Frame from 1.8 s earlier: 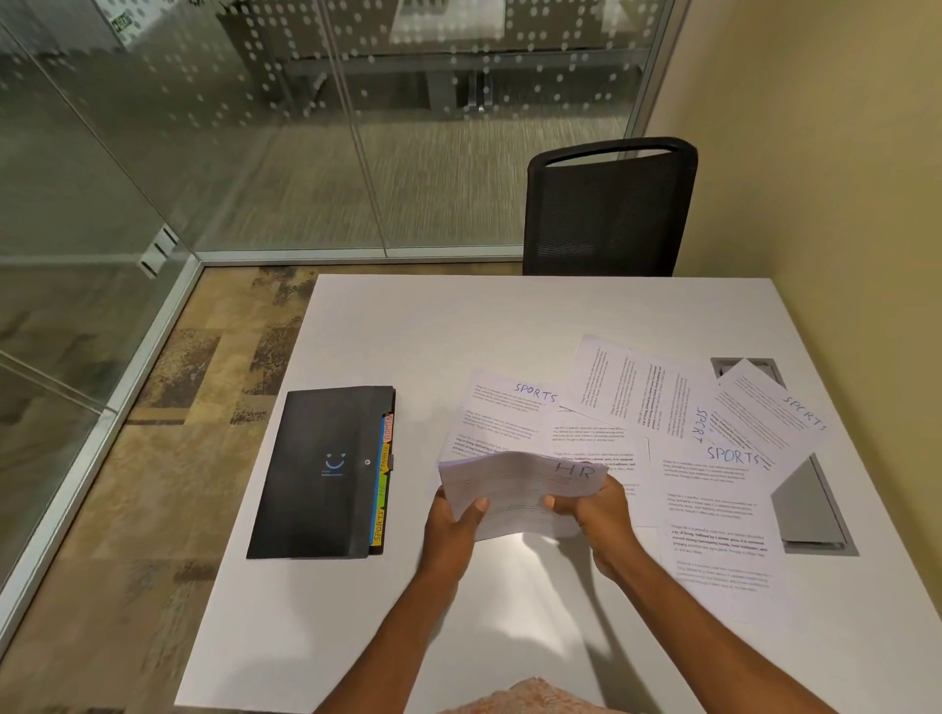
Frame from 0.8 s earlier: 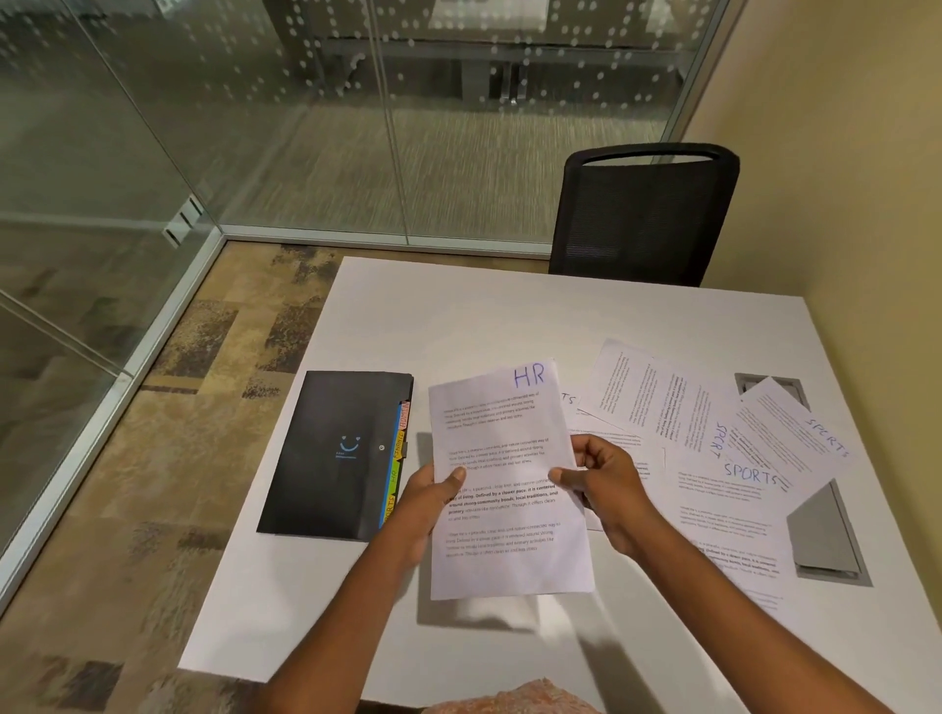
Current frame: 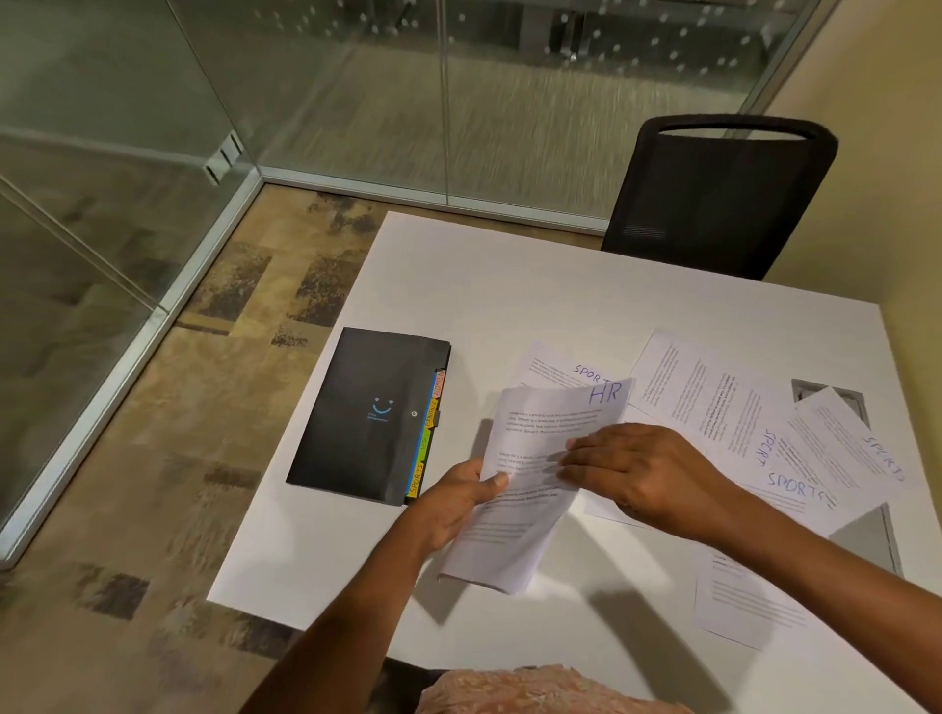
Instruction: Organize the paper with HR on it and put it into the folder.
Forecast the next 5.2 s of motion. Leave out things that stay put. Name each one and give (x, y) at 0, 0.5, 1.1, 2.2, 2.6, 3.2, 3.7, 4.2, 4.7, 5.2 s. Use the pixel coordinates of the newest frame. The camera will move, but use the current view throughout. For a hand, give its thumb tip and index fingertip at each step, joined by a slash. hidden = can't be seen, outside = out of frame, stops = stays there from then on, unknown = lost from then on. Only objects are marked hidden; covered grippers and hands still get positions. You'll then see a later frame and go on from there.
stack of white papers marked HR: (530, 477) (532, 471) (558, 484) (590, 486) (591, 503) (592, 513) (597, 485) (615, 402) (568, 419) (506, 473)
black expanding folder with smiley: (372, 414) (372, 414) (371, 411) (422, 417) (442, 432) (429, 420) (449, 432) (464, 455) stops
left hand: (510, 480)/(515, 473) (426, 450)/(394, 420) (425, 447)/(372, 407) (388, 427)/(395, 401) (391, 435)/(422, 394) (421, 449)/(412, 411) (402, 442)/(431, 414) (428, 456)/(448, 417) (432, 460)/(449, 421) (439, 462)/(455, 425)
right hand: (592, 462)/(566, 465) (609, 450)/(579, 454) (631, 476)/(598, 477) (671, 489)/(630, 479) (670, 512)/(631, 502) (670, 520)/(631, 510) (680, 490)/(638, 478) (701, 406)/(665, 392) (618, 442)/(592, 426) (544, 468)/(544, 472)

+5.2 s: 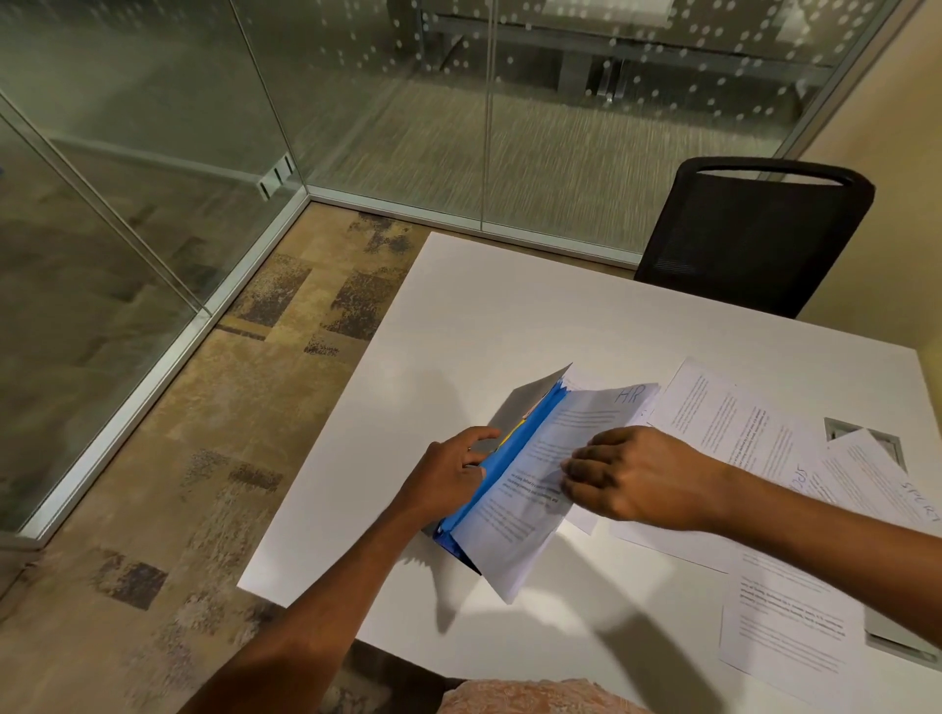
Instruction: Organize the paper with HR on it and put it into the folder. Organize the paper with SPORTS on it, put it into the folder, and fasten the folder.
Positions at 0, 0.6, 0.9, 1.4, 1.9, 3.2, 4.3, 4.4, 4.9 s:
stack of white papers marked HR: (545, 478) (534, 488) (519, 481) (508, 498) (509, 498) hidden hidden hidden hidden
black expanding folder with smiley: (500, 456) (500, 459) (502, 461) (518, 488) (523, 487) (414, 424) stops
white sheet marked SPORTS: (599, 408) (599, 408) (599, 408) (599, 408) (599, 408) (599, 408) (784, 414) (791, 411) (850, 418)
left hand: (476, 466)/(493, 432) (474, 473)/(493, 439) (475, 477)/(497, 444) (471, 488)/(502, 458) (467, 484)/(492, 457) (447, 441)/(444, 426) (558, 482)/(524, 458) (563, 483)/(520, 454) (561, 486)/(528, 456)
right hand: (583, 475)/(581, 480) (566, 486)/(568, 491) (554, 474)/(558, 481) (539, 486)/(536, 486) (543, 480)/(525, 481) (641, 578)/(657, 589) (801, 698)/outside (806, 688)/outside (799, 681)/(879, 710)

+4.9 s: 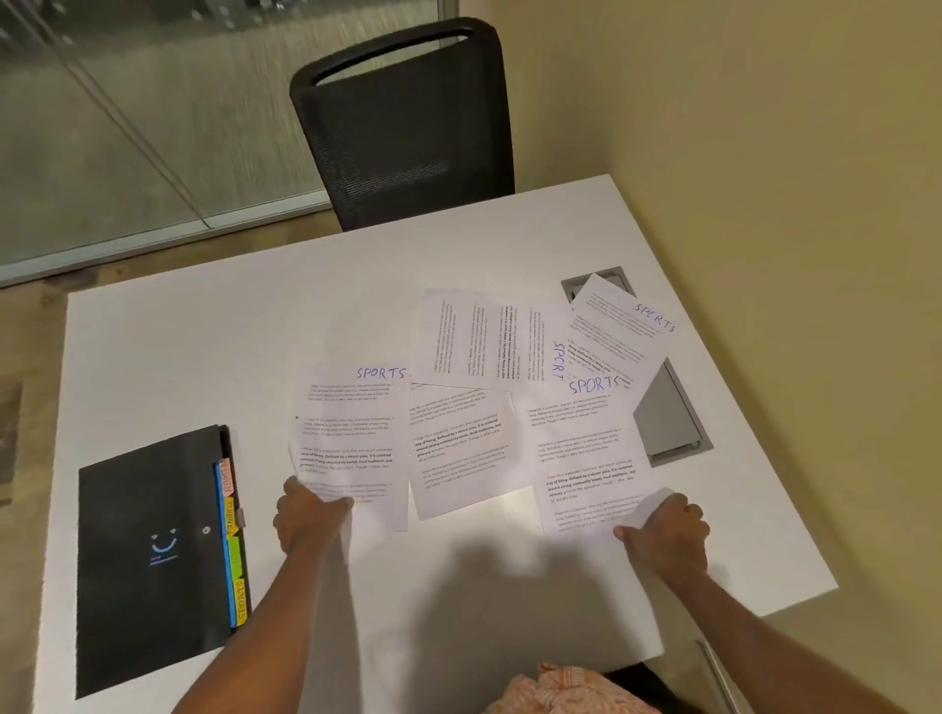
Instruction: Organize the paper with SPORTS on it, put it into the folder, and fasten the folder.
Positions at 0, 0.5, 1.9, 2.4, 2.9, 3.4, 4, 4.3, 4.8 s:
white sheet marked SPORTS: (353, 443) (366, 459) outside (294, 636) (320, 609) (237, 588) (56, 658) outside hidden
white sheet marked SPORTS: (589, 459) (591, 456) (461, 468) (471, 485) (462, 511) (392, 525) (337, 549) (285, 552) (274, 560)
white sheet marked SPORTS: (464, 434) (464, 434) (464, 434) (464, 434) (464, 434) (464, 434) (441, 423) (443, 468) (411, 522)
left hand: (350, 508)/(305, 497) (338, 514)/(325, 502) (376, 559)/(365, 523) (394, 540)/(406, 526) (421, 572)/(415, 538) (353, 592)/(342, 551) (310, 623)/(291, 580) (259, 640)/(250, 600) (247, 645)/(237, 602)
right hand: (615, 535)/(674, 516) (625, 516)/(643, 504) (507, 535)/(510, 521) (506, 562)/(509, 517) (498, 600)/(483, 538) (489, 474)/(547, 459) (494, 472)/(500, 469) (512, 511)/(516, 504) (486, 549)/(491, 531)

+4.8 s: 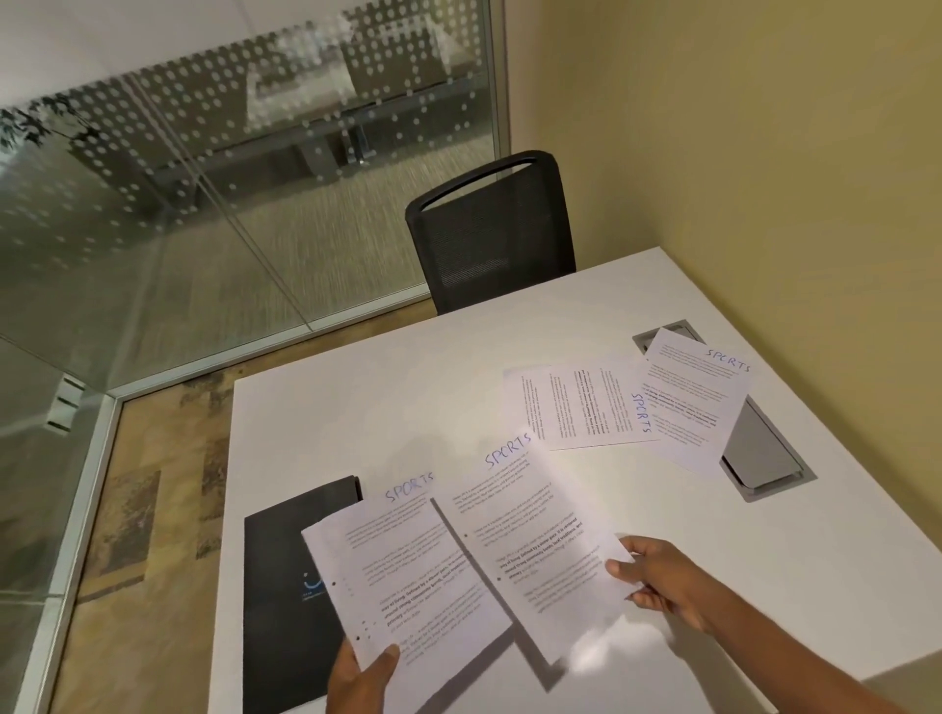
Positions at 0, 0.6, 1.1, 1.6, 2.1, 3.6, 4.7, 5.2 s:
white sheet marked SPORTS: (412, 589) (411, 584) (427, 570) hidden hidden hidden hidden hidden
white sheet marked SPORTS: (533, 548) (464, 597) (502, 574) (571, 490) (597, 430) (601, 372) hidden hidden
white sheet marked SPORTS: (692, 397) (692, 397) (692, 397) (692, 397) (692, 397) (700, 387) (547, 463) (516, 480)
left hand: (402, 661)/(388, 622) (460, 620)/(429, 579) (467, 610)/(446, 565) (506, 555)/(495, 528) (519, 527)/(502, 504) (521, 481)/(513, 464) (530, 486)/(517, 464) (511, 499)/(492, 483)
right hand: (607, 569)/(609, 554) (561, 597)/(571, 593) (573, 594)/(579, 581) (607, 568)/(595, 523) (682, 452)/(729, 471) (755, 413)/(757, 410) (617, 475)/(618, 467) (658, 467)/(636, 431)

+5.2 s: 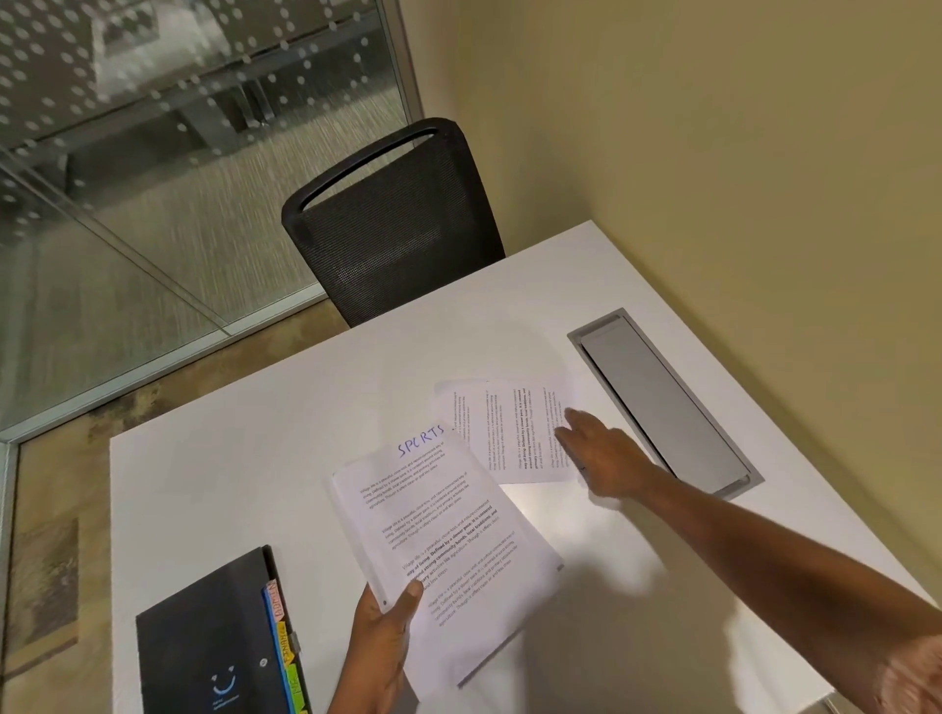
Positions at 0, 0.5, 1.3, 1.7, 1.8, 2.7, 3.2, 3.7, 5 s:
white sheet marked SPORTS: (442, 542) (436, 541) (414, 571) (387, 578) (380, 580) (287, 603) hidden hidden hidden
white sheet marked SPORTS: (509, 430) (510, 426) (567, 411) (550, 426) (533, 467) (388, 712) (445, 653) (498, 641) (540, 621)
left hand: (429, 585)/(411, 554) (418, 588)/(402, 560) (390, 613)/(375, 584) (358, 625)/(344, 597) (349, 630)/(337, 602) (326, 674)/(321, 631) outside/(385, 652) (436, 664)/(451, 628) (496, 643)/(482, 632)
right hand: (601, 490)/(575, 450) (593, 475)/(574, 450) (648, 409)/(603, 373) (625, 427)/(570, 382) (597, 462)/(555, 414) (395, 572)/(372, 484) (443, 490)/(471, 427) (525, 572)/(508, 521) (571, 594)/(565, 560)

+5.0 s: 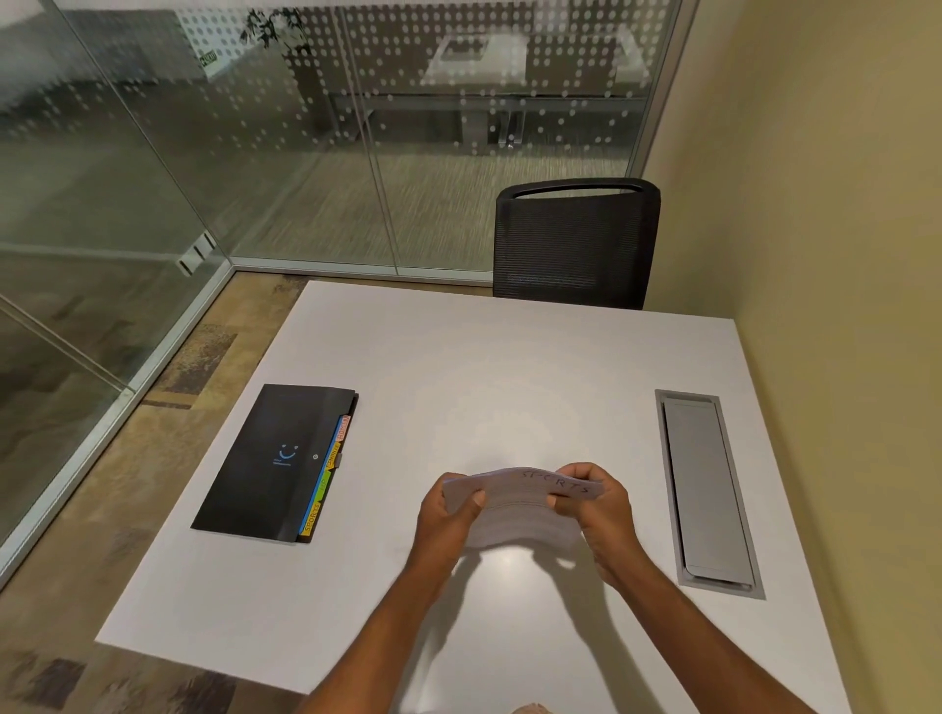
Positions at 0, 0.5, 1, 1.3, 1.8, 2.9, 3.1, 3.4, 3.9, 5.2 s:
white sheet marked SPORTS: (520, 504) (521, 516) (520, 523) (513, 519) (493, 515) (428, 490) (409, 483) (399, 484) (387, 494) (356, 503)
left hand: (484, 495)/(477, 488) (484, 508)/(477, 494) (481, 525)/(473, 501) (470, 512)/(469, 490) (447, 485)/(451, 483) (388, 475)/(391, 461) (374, 455)/(378, 446) (362, 451)/(366, 442) (356, 489)/(367, 479) (306, 505)/(273, 466)
right hand: (549, 508)/(559, 486) (547, 528)/(553, 500) (546, 548)/(548, 519) (552, 532)/(552, 507) (546, 514)/(549, 506) (455, 513)/(462, 485) (449, 507)/(452, 483) (435, 496)/(435, 471) (423, 491)/(422, 472) (395, 478)/(394, 495)

